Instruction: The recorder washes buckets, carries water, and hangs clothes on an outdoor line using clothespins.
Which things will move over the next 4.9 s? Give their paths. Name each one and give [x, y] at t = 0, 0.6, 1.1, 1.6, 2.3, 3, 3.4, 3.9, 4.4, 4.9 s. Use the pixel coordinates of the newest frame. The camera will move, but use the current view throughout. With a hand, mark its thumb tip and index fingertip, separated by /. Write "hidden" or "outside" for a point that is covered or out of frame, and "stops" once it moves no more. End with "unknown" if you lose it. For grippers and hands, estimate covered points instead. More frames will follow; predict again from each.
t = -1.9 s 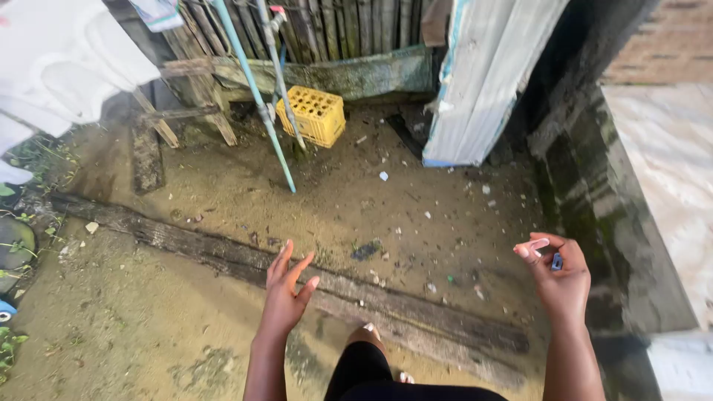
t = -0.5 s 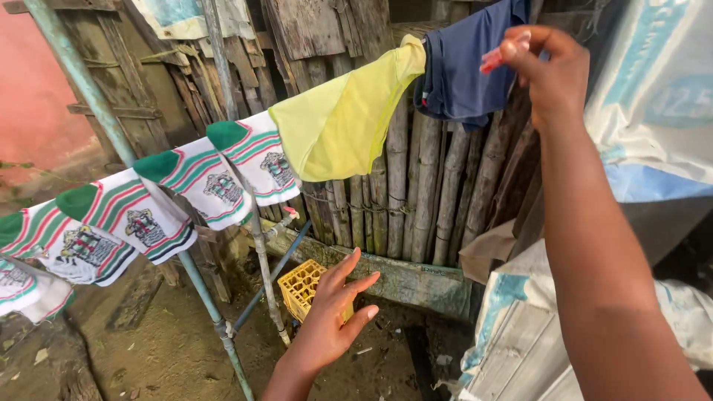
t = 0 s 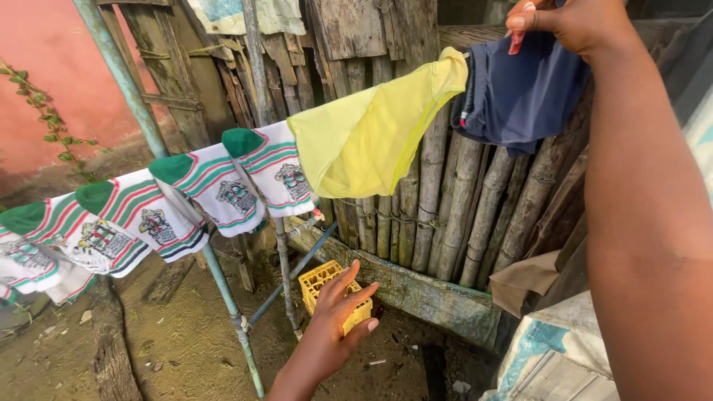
red clothespin: [518, 33] [500, 40] [500, 40] [500, 40] [500, 40] [500, 40] hidden hidden hidden hidden
blue clothespin: hidden [409, 193] [360, 247] [378, 156] [393, 75] [382, 72] hidden hidden hidden hidden
yellow underwear: [373, 131] [373, 131] [373, 131] [380, 115] [372, 129] [372, 129] [372, 129] hidden hidden hidden
left hand: [376, 324]/[375, 284] [366, 284]/[370, 256] [346, 251]/[359, 252] [391, 173]/[366, 127] [398, 222]/[375, 175] [346, 271]/[333, 234] [259, 372]/[231, 342] outside unknown
right hand: [513, 26]/[519, 27] [392, 201]/[391, 179] [360, 263]/[358, 243] [379, 163]/[383, 136] [393, 66]/[397, 57] [394, 114]/[411, 87] [278, 314]/[273, 291] outside unknown

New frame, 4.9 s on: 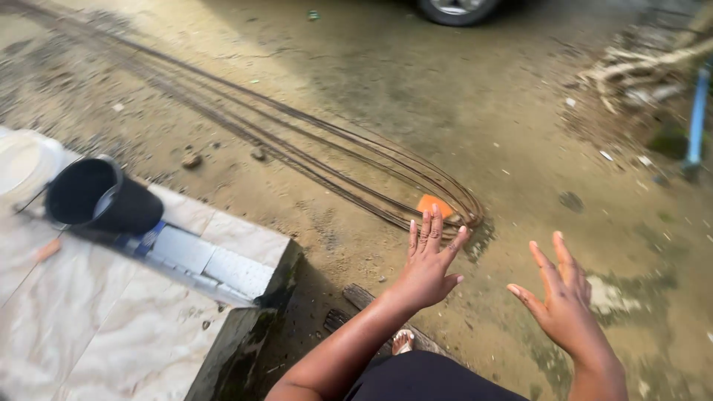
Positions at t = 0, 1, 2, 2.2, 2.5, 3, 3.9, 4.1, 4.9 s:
black bucket: [102, 200] [102, 200] [102, 200] [102, 200] [102, 200] [114, 199] [126, 184] [107, 183] [120, 156]
left hand: [461, 280]/[466, 229] [310, 158]/[275, 147] [124, 130]/[100, 139] [98, 135]/[80, 146] [119, 190]/[113, 206] [127, 213]/[128, 228] [113, 181]/[122, 178] [109, 183]/[119, 181] [104, 159]/[104, 165]
right hand: [512, 292]/[533, 245] [346, 114]/[322, 89] [122, 55]/[102, 54] [85, 66]/[70, 69] [63, 91]/[57, 99] [54, 166]/[63, 171] [152, 200]/[155, 208] [132, 184]/[135, 195] [136, 129]/[140, 136]

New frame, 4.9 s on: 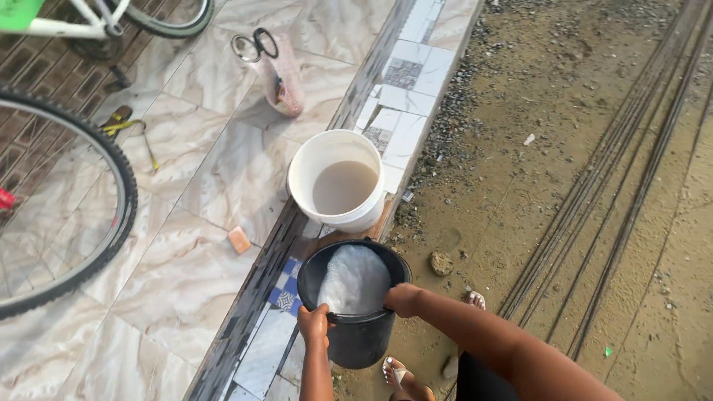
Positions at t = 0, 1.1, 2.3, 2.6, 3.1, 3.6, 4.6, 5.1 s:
black bucket: [354, 299] outside outside outside outside outside outside outside
left hand: [327, 306]/[318, 308] [619, 90]/[612, 91] outside outside outside outside unknown
right hand: [401, 308]/[394, 310] outside outside outside outside outside outside outside

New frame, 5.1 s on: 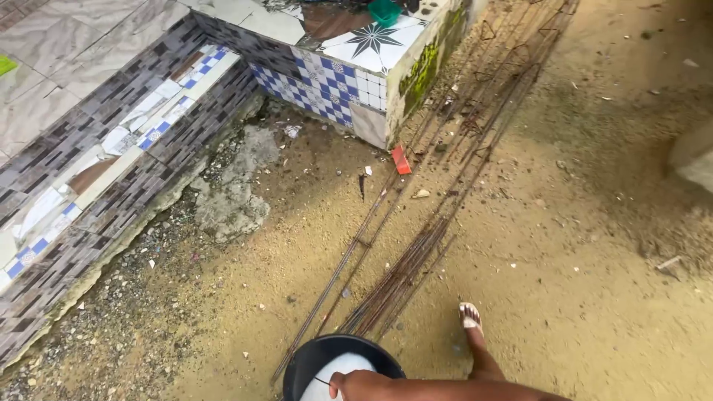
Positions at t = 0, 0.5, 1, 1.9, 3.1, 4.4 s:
black bucket: [343, 373] [447, 176] [439, 106] [254, 323] outside outside
right hand: [348, 398]/[339, 391] [459, 139]/[460, 126] [475, 68]/[476, 76] [314, 276]/[304, 278] outside outside

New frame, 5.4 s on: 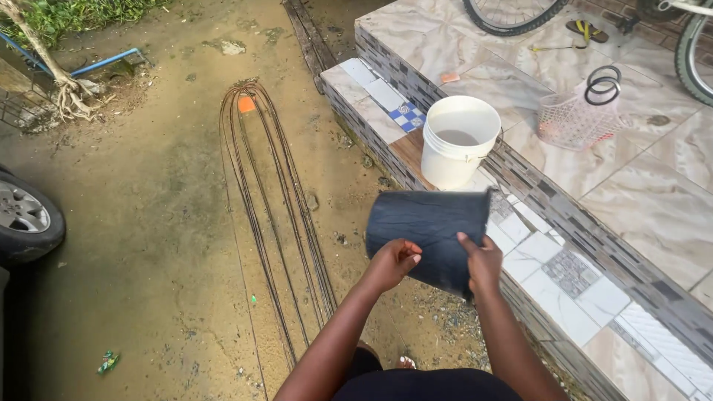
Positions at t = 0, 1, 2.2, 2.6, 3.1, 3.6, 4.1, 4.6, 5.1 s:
black bucket: [431, 239] [426, 23] [425, 18] [429, 15] [423, 19] [417, 26] [417, 31] [416, 30] [405, 43]
left hand: [419, 258]/[416, 253] [424, 45]/[416, 47] [419, 28]/[415, 31] [420, 27]/[416, 31] [422, 33]/[418, 35] [421, 39]/[418, 38] [413, 46]/[410, 45] [414, 43]/[410, 43] [395, 57]/[392, 59]
right hand: [462, 236]/[467, 235] [473, 121]/[470, 124] [472, 122]/[468, 123] [479, 139]/[476, 138] [409, 79]/[402, 77] [407, 95]/[406, 92] [412, 73]/[412, 65] [412, 75]/[412, 67] [391, 106]/[387, 101]

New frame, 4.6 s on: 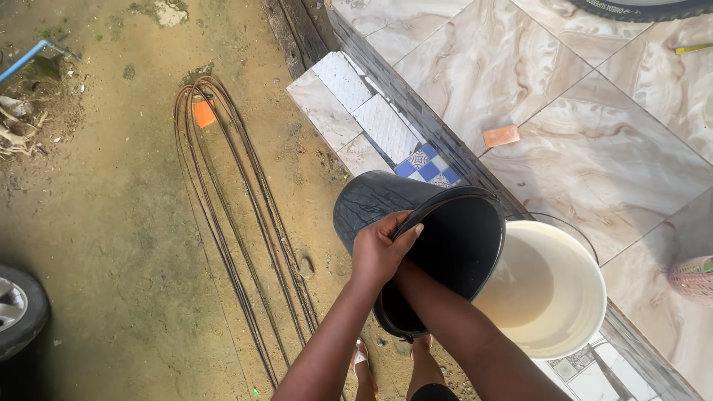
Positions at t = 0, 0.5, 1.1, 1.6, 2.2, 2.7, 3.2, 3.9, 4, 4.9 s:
black bucket: [421, 247] [410, 244] [307, 286] [215, 346] [198, 237] [388, 292] outside outside outside outside
white bucket: [538, 290] [538, 290] [538, 290] [538, 290] [538, 290] [538, 290] [538, 290] [538, 290] [538, 290] [510, 284]
left hand: [420, 226]/[412, 211] [381, 230]/[376, 219] [239, 299]/[233, 292] [197, 341]/[190, 323] [261, 363]/[269, 348] outside outside outside outside [455, 299]/[441, 269]
right hand: [420, 234]/[420, 215] [388, 224]/[380, 215] [262, 350]/[281, 328] [224, 302]/[240, 309] [273, 262]/[285, 242] outside outside outside outside [557, 335]/[538, 326]

